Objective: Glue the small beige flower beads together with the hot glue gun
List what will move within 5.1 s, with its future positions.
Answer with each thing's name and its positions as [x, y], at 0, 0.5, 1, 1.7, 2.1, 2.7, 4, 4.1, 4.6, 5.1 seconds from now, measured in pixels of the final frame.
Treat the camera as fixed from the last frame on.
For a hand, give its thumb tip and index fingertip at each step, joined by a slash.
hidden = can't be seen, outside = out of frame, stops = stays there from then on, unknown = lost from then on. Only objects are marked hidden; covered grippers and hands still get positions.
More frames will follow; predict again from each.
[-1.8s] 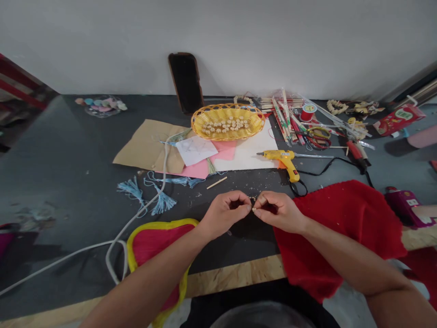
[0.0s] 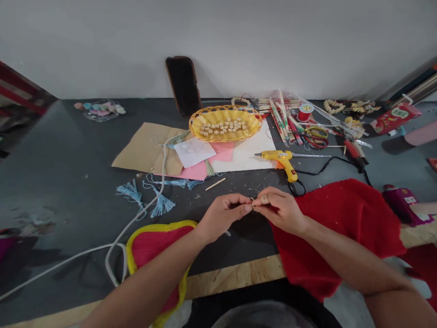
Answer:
right hand: [255, 208]/[253, 207] [260, 203]/[262, 208] [264, 200]/[271, 211] [256, 210]/[255, 209] [256, 210]/[255, 210] [256, 211]/[255, 211] [256, 213]/[254, 212] [255, 216]/[253, 209] stops

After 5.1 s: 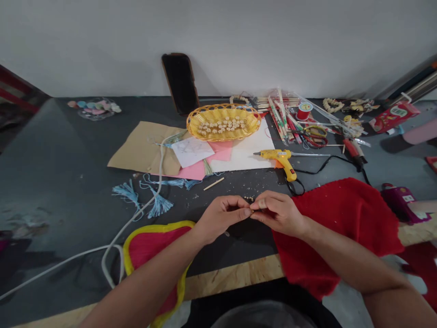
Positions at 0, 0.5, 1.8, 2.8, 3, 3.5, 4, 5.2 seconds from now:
yellow hot glue gun: [281, 159] [281, 159] [289, 161] [265, 180] [265, 180] [265, 181] [265, 181] [272, 163]
beige flower bead cluster: [251, 210] [252, 207] [230, 186] [225, 184] stops
left hand: [255, 211]/[250, 216] [254, 209]/[253, 211] [230, 188]/[230, 192] [226, 185]/[225, 191] [226, 186]/[225, 192] [226, 186]/[224, 192] [226, 186]/[224, 192] [224, 183]/[222, 190]
right hand: [252, 217]/[252, 211] [253, 210]/[252, 210] [286, 183]/[284, 173] [275, 198]/[265, 198] [275, 198]/[265, 199] [274, 197]/[266, 199] [274, 198]/[267, 200] [281, 174]/[278, 171]

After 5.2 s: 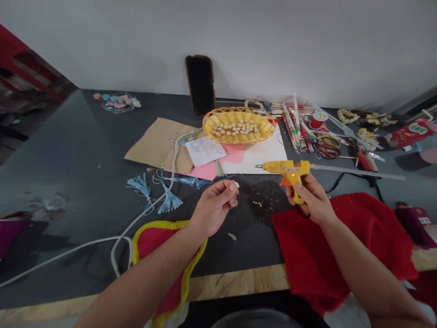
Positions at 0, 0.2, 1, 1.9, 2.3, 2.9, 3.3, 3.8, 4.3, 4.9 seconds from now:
beige flower bead cluster: [237, 185] [241, 188] [245, 191] [260, 207] [261, 207] [261, 209] [261, 209] [261, 209] [264, 216] [263, 215]
left hand: [239, 187]/[235, 192] [243, 189]/[238, 195] [247, 192]/[244, 197] [263, 207]/[258, 211] [262, 207]/[258, 211] [263, 208]/[257, 214] [263, 208]/[257, 215] [263, 209]/[257, 216] [265, 215]/[256, 222] [266, 217]/[259, 222]
right hand: [296, 183]/[291, 178] [300, 171]/[298, 165] [263, 205]/[264, 206] [265, 209]/[265, 210] [265, 210]/[264, 210] [266, 210]/[264, 213] [265, 210]/[265, 215] [265, 211]/[267, 215] [266, 223]/[261, 212] [262, 219]/[263, 214]

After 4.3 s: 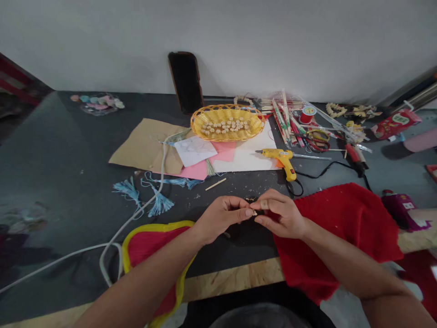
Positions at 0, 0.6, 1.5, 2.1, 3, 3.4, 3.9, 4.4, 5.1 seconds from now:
yellow hot glue gun: [281, 158] [281, 158] [281, 161] [294, 155] [285, 181] [277, 187] stops
beige flower bead cluster: [255, 212] [254, 212] [234, 190] [237, 193] [232, 188] [234, 190] stops
left hand: [256, 212]/[248, 219] [257, 213]/[251, 219] [236, 192]/[234, 193] [238, 195]/[235, 196] [233, 190]/[231, 192] stops
right hand: [257, 219]/[252, 208] [253, 216]/[254, 210] [289, 175]/[293, 164] [300, 171]/[295, 164] [292, 195]/[277, 199] [285, 199]/[273, 206] [284, 199]/[276, 209] stops

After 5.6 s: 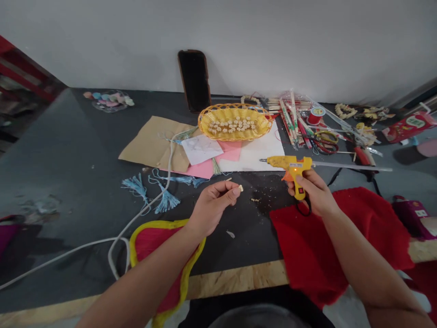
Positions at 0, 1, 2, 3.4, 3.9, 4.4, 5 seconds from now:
beige flower bead cluster: [241, 188] [245, 191] [253, 200] [250, 194] [252, 196] [255, 200] [255, 200]
left hand: [241, 189]/[240, 193] [246, 192]/[243, 196] [256, 202]/[252, 205] [251, 195]/[249, 200] [253, 198]/[251, 201] [258, 202]/[253, 206] [258, 202]/[253, 206]
right hand: [295, 175]/[292, 176] [260, 199]/[258, 201] [266, 201]/[263, 202] [254, 199]/[255, 198] [262, 194]/[261, 196] [261, 202]/[259, 203] [262, 202]/[259, 204]

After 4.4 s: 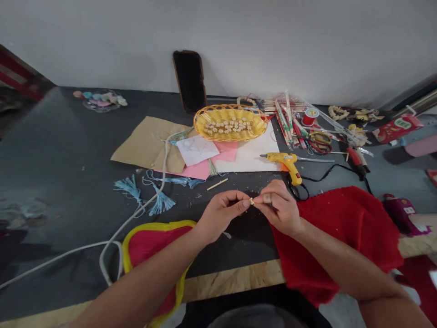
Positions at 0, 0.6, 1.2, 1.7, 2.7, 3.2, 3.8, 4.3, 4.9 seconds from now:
left hand: [254, 202]/[249, 206] [254, 202]/[249, 206] [254, 202]/[248, 208] [255, 206]/[251, 212] [253, 202]/[254, 197] [253, 204]/[250, 209] stops
right hand: [256, 202]/[255, 203] [257, 202]/[255, 204] [256, 204]/[255, 200] [254, 209]/[252, 204] [255, 205]/[256, 200] [252, 212]/[254, 203] [254, 209]/[252, 206] [255, 209]/[253, 207] [259, 209]/[256, 200]

